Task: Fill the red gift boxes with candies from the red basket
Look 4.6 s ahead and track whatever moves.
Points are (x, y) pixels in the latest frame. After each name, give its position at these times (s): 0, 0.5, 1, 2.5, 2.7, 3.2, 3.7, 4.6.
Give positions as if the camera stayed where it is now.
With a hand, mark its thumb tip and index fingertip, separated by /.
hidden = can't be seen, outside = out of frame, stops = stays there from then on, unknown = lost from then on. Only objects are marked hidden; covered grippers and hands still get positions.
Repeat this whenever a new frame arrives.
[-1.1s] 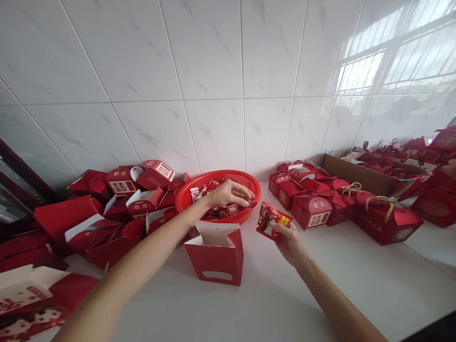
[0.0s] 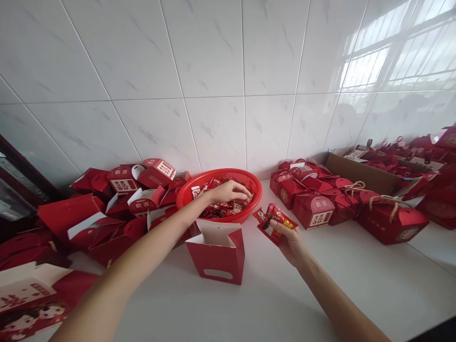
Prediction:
tall red gift box with oval window: (217, 254) (217, 254) (217, 254) (217, 254) (217, 254) (217, 254) (220, 252) (223, 246)
bunch of red and yellow candy packets: (274, 223) (274, 223) (274, 225) (273, 227) (274, 227) (278, 218) (241, 204) (222, 209)
left hand: (249, 201)/(253, 201) (226, 221)/(227, 216) (229, 219)/(229, 215) (226, 220)/(230, 224) (227, 219)/(230, 222) (219, 191)/(223, 185) (207, 227)/(215, 221) (212, 233)/(216, 222)
right hand: (271, 220)/(270, 212) (271, 220)/(270, 213) (270, 222)/(269, 212) (268, 224)/(269, 217) (269, 224)/(269, 216) (272, 216)/(272, 204) (235, 214)/(231, 198) (216, 216)/(208, 209)

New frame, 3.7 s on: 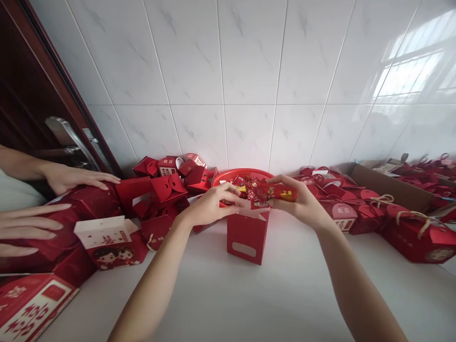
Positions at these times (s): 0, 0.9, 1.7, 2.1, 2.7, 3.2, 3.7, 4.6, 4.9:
tall red gift box with oval window: (247, 234) (247, 231) (248, 232) (249, 232) (249, 232) (250, 233) (249, 232) (254, 229) (257, 241)
bunch of red and yellow candy packets: (274, 193) (256, 196) (260, 194) (250, 200) (249, 212) (248, 248) (250, 247) (253, 245) (256, 257)
left hand: (243, 209)/(247, 206) (244, 216)/(245, 209) (246, 219)/(251, 204) (248, 216)/(252, 209) (237, 217)/(250, 208) (236, 215)/(250, 206) (237, 214)/(252, 205) (248, 213)/(254, 205) (252, 214)/(259, 207)
right hand: (269, 200)/(266, 187) (252, 201)/(245, 196) (256, 198)/(252, 198) (246, 203)/(244, 197) (253, 215)/(251, 218) (238, 219)/(230, 217) unknown

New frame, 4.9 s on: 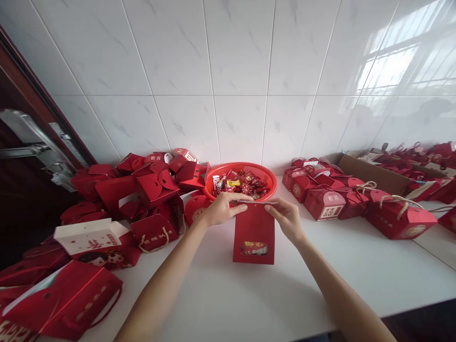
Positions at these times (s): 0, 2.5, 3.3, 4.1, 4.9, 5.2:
tall red gift box with oval window: (254, 233) (382, 212) stops
small red gift box with red cord handle: (190, 176) (190, 176) (185, 171) (256, 240) (250, 242) (247, 242)
left hand: (248, 207)/(254, 200) (247, 204)/(252, 202) (193, 175)/(187, 171) (252, 209)/(253, 217) (253, 218)/(247, 230) (246, 220)/(240, 222)
right hand: (265, 205)/(261, 204) (376, 203)/(395, 195) (266, 232)/(260, 234) (277, 218)/(273, 214) (251, 237)/(247, 224) (256, 234)/(257, 224)

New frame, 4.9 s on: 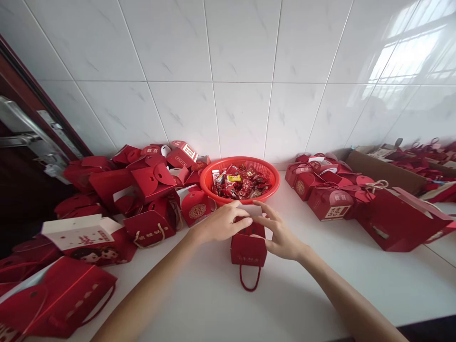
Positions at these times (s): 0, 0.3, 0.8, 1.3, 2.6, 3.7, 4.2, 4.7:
left hand: (253, 218)/(246, 230) (245, 219)/(239, 222) (233, 228)/(241, 214) (232, 263)/(236, 207) unknown
right hand: (250, 238)/(246, 224) (255, 236)/(257, 224) (265, 236)/(256, 222) (260, 240)/(253, 220) (268, 225)/(260, 213) (266, 229)/(260, 215) stops

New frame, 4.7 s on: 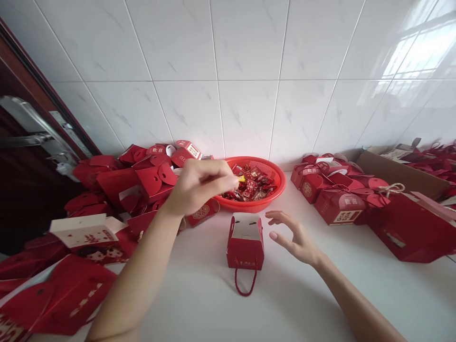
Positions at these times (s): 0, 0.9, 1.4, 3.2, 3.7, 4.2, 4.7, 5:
bunch of red and white candy packets: hidden hidden hidden (288, 210) (287, 211) (287, 211) (298, 206) (292, 209)
right hand: (270, 232)/(265, 218) (267, 231)/(263, 221) (271, 222)/(267, 216) (286, 211)/(283, 212) (285, 211)/(282, 213) (286, 208)/(281, 212) (297, 205)/(290, 200) (291, 209)/(288, 206)

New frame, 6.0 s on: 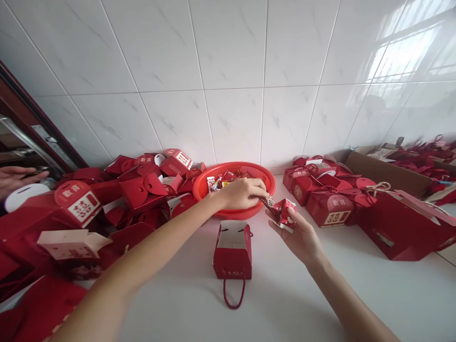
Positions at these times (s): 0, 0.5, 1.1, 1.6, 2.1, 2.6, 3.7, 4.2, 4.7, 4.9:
bunch of red and white candy packets: (281, 213) (277, 216) (276, 218) (276, 219) (275, 221) (274, 221) (273, 222) (280, 213) (234, 227) (250, 225)
left hand: (257, 194)/(265, 198) (225, 211)/(227, 206) (225, 212)/(228, 210) (223, 195)/(228, 195) (218, 183)/(225, 186) (232, 211)/(237, 211) (232, 190)/(237, 188) (244, 205)/(244, 207) (220, 240)/(230, 234) (211, 235)/(232, 223)
right hand: (288, 205)/(281, 206) (279, 212)/(271, 212) (278, 213)/(271, 215) (276, 214)/(270, 216) (275, 215)/(269, 217) (274, 216)/(268, 219) (273, 215)/(268, 218) (281, 208)/(273, 208) (235, 229)/(232, 229) (243, 227)/(246, 230)

